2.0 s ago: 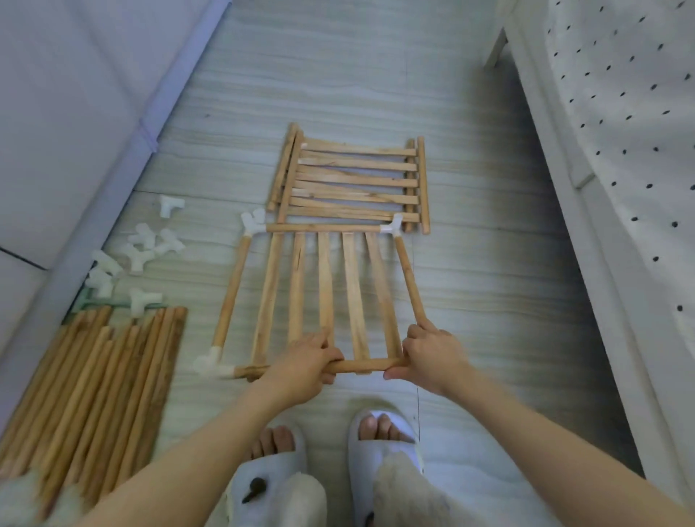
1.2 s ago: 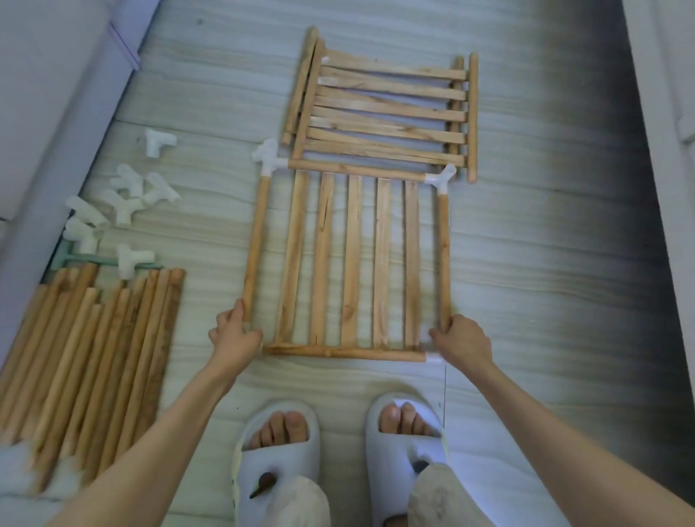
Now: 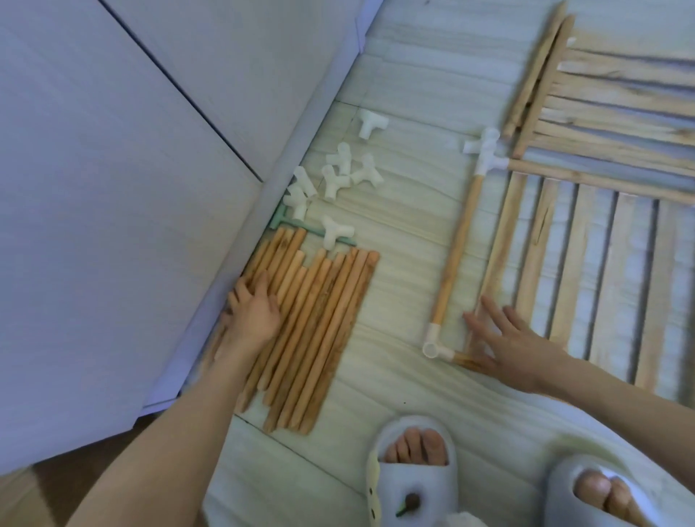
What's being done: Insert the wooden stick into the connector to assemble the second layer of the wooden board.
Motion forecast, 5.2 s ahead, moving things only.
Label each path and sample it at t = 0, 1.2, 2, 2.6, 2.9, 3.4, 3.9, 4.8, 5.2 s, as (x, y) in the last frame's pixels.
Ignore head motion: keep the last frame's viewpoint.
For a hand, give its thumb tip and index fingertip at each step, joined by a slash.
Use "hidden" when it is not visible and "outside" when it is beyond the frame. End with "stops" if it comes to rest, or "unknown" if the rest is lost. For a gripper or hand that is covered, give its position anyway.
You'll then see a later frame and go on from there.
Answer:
wooden stick: hidden (280, 261) (536, 297) (509, 277) (497, 277) (491, 280) (398, 269) (366, 314) (399, 318)
wooden stick: hidden (272, 261) (569, 320) (546, 331) (533, 330) (521, 326) (387, 309) (349, 351) (393, 335)
wooden stick: hidden (265, 261) (573, 356) (561, 384) (545, 380) (538, 376) (404, 317) (388, 386) hidden
left hand: (269, 295)/(260, 273) (292, 273)/(282, 268) (621, 325)/(623, 319) (610, 336)/(622, 325) (596, 333)/(601, 319) (577, 327)/(594, 322) (441, 300)/(438, 293) (408, 347)/(407, 327) (442, 360)/(448, 341)
right hand: (472, 351)/(464, 308) (470, 348)/(467, 315) outside outside outside outside outside (570, 434)/(573, 388) (569, 441)/(572, 387)

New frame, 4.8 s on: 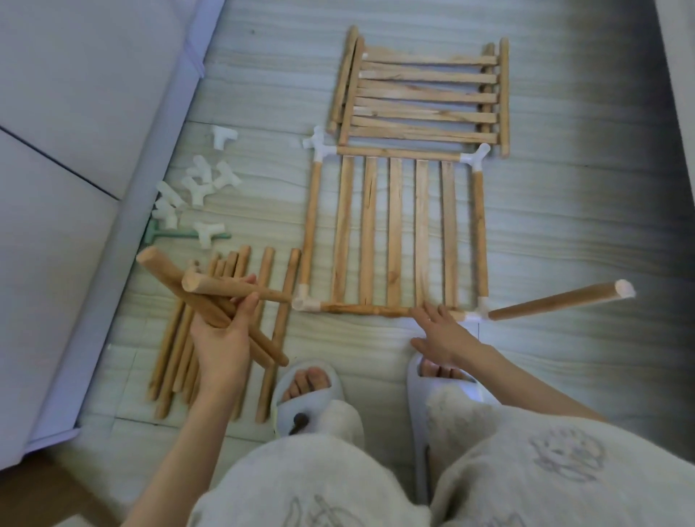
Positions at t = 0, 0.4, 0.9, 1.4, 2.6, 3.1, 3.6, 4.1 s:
wooden stick: (239, 289) (267, 285) (270, 291) (274, 290) (282, 321) stops
wooden stick: (204, 306) (234, 284) (248, 280) (256, 277) (320, 44) (284, 58) (303, 54) (310, 63)
wooden stick: (244, 326) hidden hidden hidden (426, 114) (492, 113) (542, 95) (568, 94)
left hand: (254, 293)/(250, 278) (280, 295)/(281, 280) (285, 297)/(282, 283) (291, 298)/(288, 283) (327, 63)/(335, 103) (289, 72)/(301, 91) (304, 83)/(317, 105) (310, 98)/(318, 118)
right hand: (412, 336)/(412, 304) (413, 341)/(412, 304) (413, 342)/(412, 304) (411, 345)/(411, 304) (413, 153)/(411, 151) (453, 130)/(452, 132) (497, 106)/(494, 123) (522, 101)/(520, 121)

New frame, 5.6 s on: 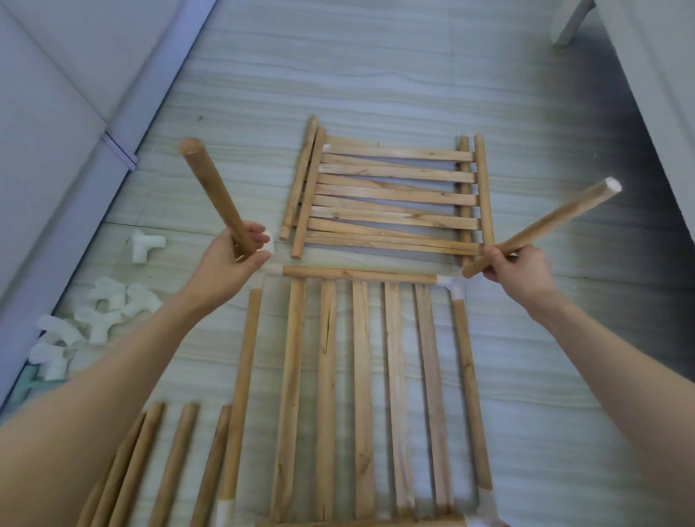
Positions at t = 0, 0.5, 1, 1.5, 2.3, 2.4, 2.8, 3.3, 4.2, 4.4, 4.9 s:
wooden stick: (221, 203) (198, 226) (197, 227) (209, 232) stops
wooden stick: (541, 228) (519, 218) (522, 218) (512, 228) stops
white plastic connector: hidden (98, 383) (98, 383) (98, 383) (98, 383) (98, 383) (119, 377) (137, 366) hidden hidden hidden
left hand: (267, 249)/(265, 233) (244, 254)/(243, 255) (240, 262)/(251, 255) (228, 330)/(229, 304) (173, 436)/(168, 382) (164, 433)/(161, 378) (127, 395)/(118, 359) (160, 366)/(146, 353) unknown
right hand: (484, 244)/(479, 256) (473, 249)/(472, 250) (472, 249)/(471, 252) (420, 303)/(426, 303) (291, 439)/(286, 374) (290, 439)/(287, 374) (293, 444)/(290, 373) (296, 435)/(287, 376) unknown

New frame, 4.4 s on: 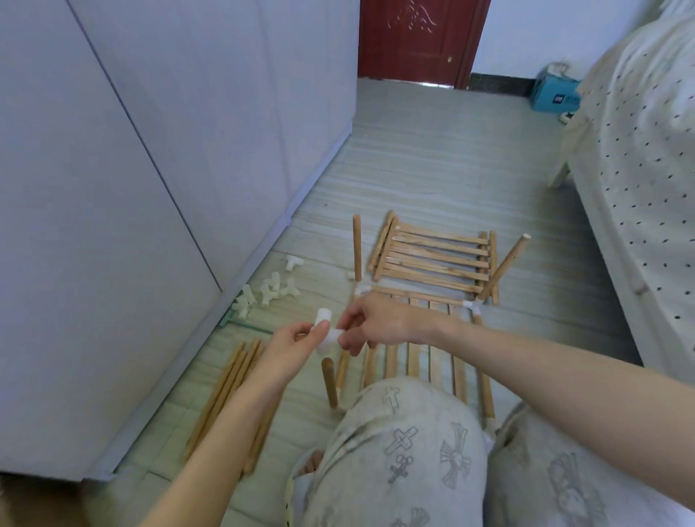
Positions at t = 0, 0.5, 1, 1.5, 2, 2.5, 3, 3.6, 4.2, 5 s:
white plastic connector: (327, 330) (331, 345) (332, 350) (325, 337) (319, 344) (324, 348) (328, 344) (330, 344) (328, 348) (332, 353)
left hand: (326, 319)/(329, 328) (330, 338)/(334, 348) (323, 345)/(338, 351) (318, 338)/(314, 318) (316, 345)/(313, 322) (325, 361)/(331, 341) (327, 363)/(324, 355) (320, 337)/(344, 349) (319, 341)/(344, 350) (352, 332)/(334, 345)
right hand: (338, 339)/(337, 336) (341, 357)/(342, 351) (345, 364)/(345, 358) (332, 328)/(332, 327) (318, 347)/(326, 341) (321, 352)/(332, 341) (335, 358)/(342, 353) (330, 358)/(343, 360) (328, 360)/(336, 368) (320, 381)/(324, 374)

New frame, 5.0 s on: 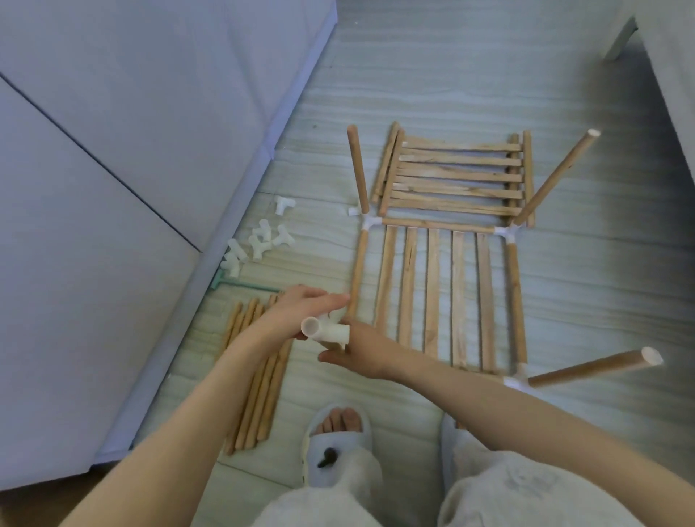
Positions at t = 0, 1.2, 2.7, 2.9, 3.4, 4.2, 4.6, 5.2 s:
wooden stick: hidden hidden (287, 292) (298, 237) (461, 203) (493, 331) (492, 333) (466, 340)
left hand: (350, 297)/(327, 318) (307, 270)/(325, 289) (292, 306)/(285, 306) (288, 265)/(289, 251) (320, 257)/(322, 233) (310, 294)/(329, 294) (315, 307)/(333, 296) (317, 298)/(316, 309)
right hand: (319, 354)/(326, 341) (308, 346)/(313, 340) (381, 335)/(382, 326) (368, 259)/(363, 272) (409, 178)/(425, 193) (396, 339)/(414, 323) (390, 341)/(409, 325) (354, 341)/(375, 331)

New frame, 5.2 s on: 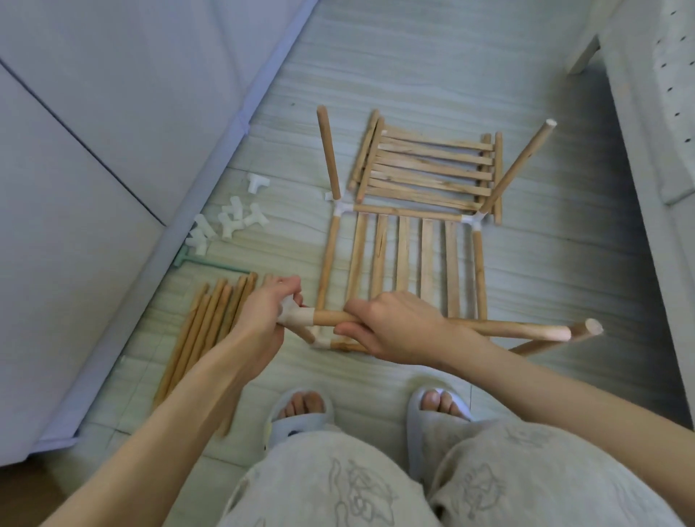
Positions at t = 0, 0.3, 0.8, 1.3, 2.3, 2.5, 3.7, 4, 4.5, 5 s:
white plastic connector: (293, 314) (289, 312) (311, 315) (300, 306) stops
wooden stick: (441, 325) (436, 320) (452, 318) (428, 321) (428, 321) (428, 321) (428, 321) (430, 310) (425, 311) (424, 313)
white plastic connector: (255, 215) (255, 215) (255, 215) (255, 215) (287, 224) (319, 194) (650, 303) (617, 305) (624, 305) (617, 307)
left hand: (296, 279)/(296, 289) (292, 278)/(298, 289) (313, 277)/(321, 294) (278, 261)/(291, 264) (284, 221)/(283, 214) (312, 193)/(312, 180) (545, 290)/(539, 269) (551, 330)/(539, 293) (553, 326)/(540, 312) (555, 320)/(542, 312)
right hand: (335, 322)/(354, 314) (329, 319)/(351, 323) (356, 320)/(379, 331) (354, 257)/(355, 251) (346, 253)/(349, 248) (354, 208)/(348, 208) (652, 307)/(642, 307) (620, 312)/(616, 304) (624, 315)/(637, 303) (610, 315)/(606, 307)

